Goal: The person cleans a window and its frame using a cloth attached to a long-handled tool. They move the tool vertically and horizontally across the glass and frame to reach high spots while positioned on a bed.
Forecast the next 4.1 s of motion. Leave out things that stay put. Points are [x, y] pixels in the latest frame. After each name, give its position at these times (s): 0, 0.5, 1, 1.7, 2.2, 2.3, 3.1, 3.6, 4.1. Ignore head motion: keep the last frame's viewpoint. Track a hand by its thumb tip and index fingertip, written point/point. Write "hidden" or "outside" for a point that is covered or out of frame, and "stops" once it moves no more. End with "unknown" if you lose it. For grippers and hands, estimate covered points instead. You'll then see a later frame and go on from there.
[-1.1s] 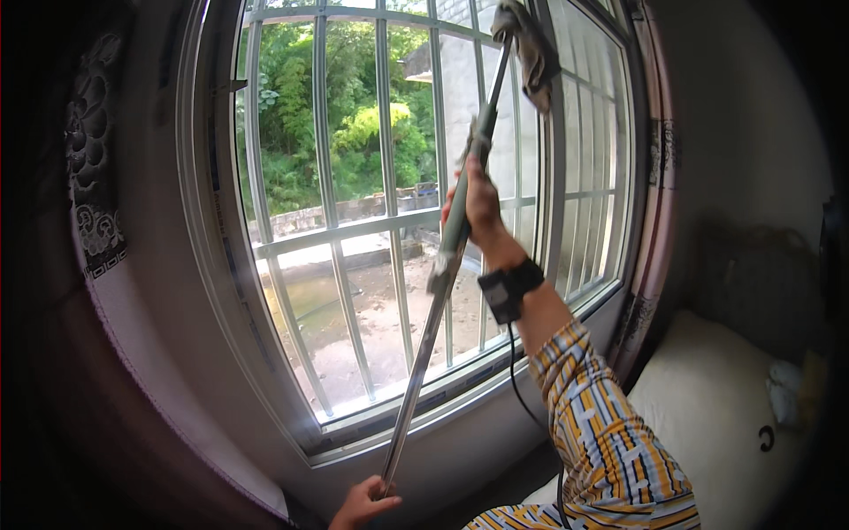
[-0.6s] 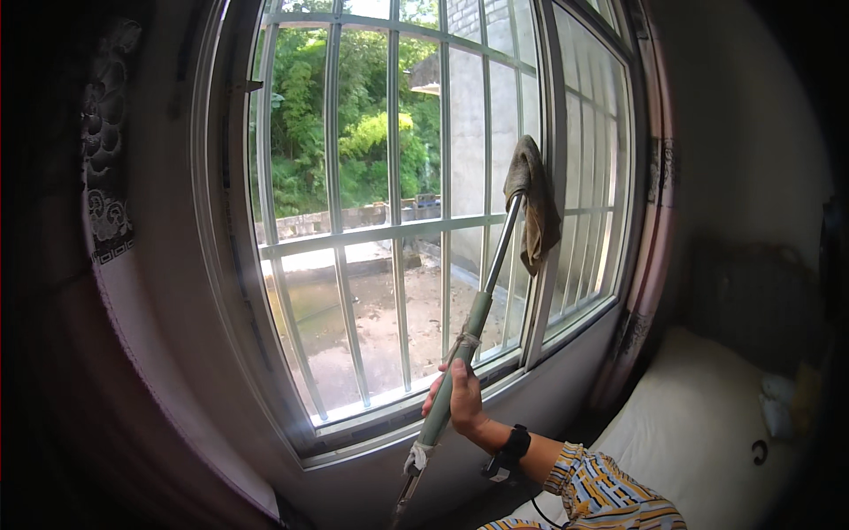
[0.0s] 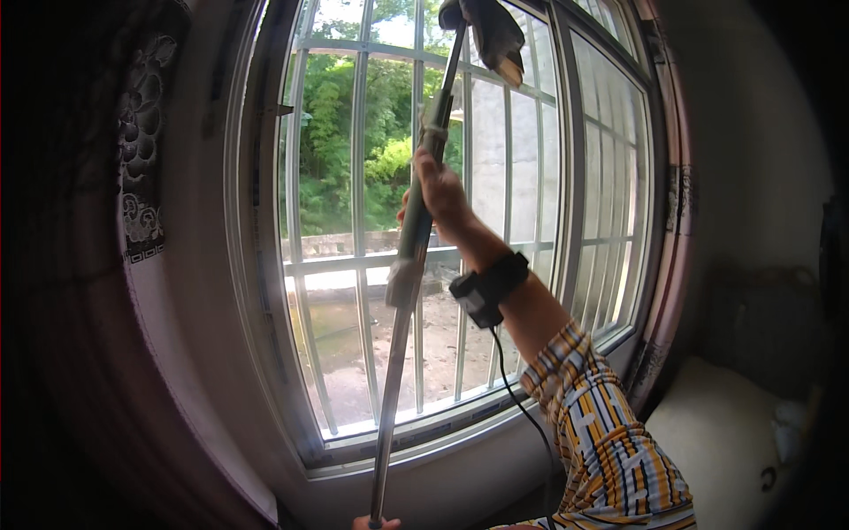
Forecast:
long metal pole with green grip and cloth head: [417, 219] [352, 277] [390, 214] [501, 301] [452, 462] [446, 477] [379, 458] [414, 503] [405, 523]
left hand: [406, 525]/outside outside [422, 529]/[408, 529] outside outside outside outside outside outside
right hand: [451, 150]/[444, 174] [332, 245]/[343, 260] [378, 140]/[380, 165] [520, 258]/[506, 273] [432, 479]/[417, 488] [418, 502]/[408, 508] [363, 452]/[373, 438] [399, 515]/[397, 506] outside

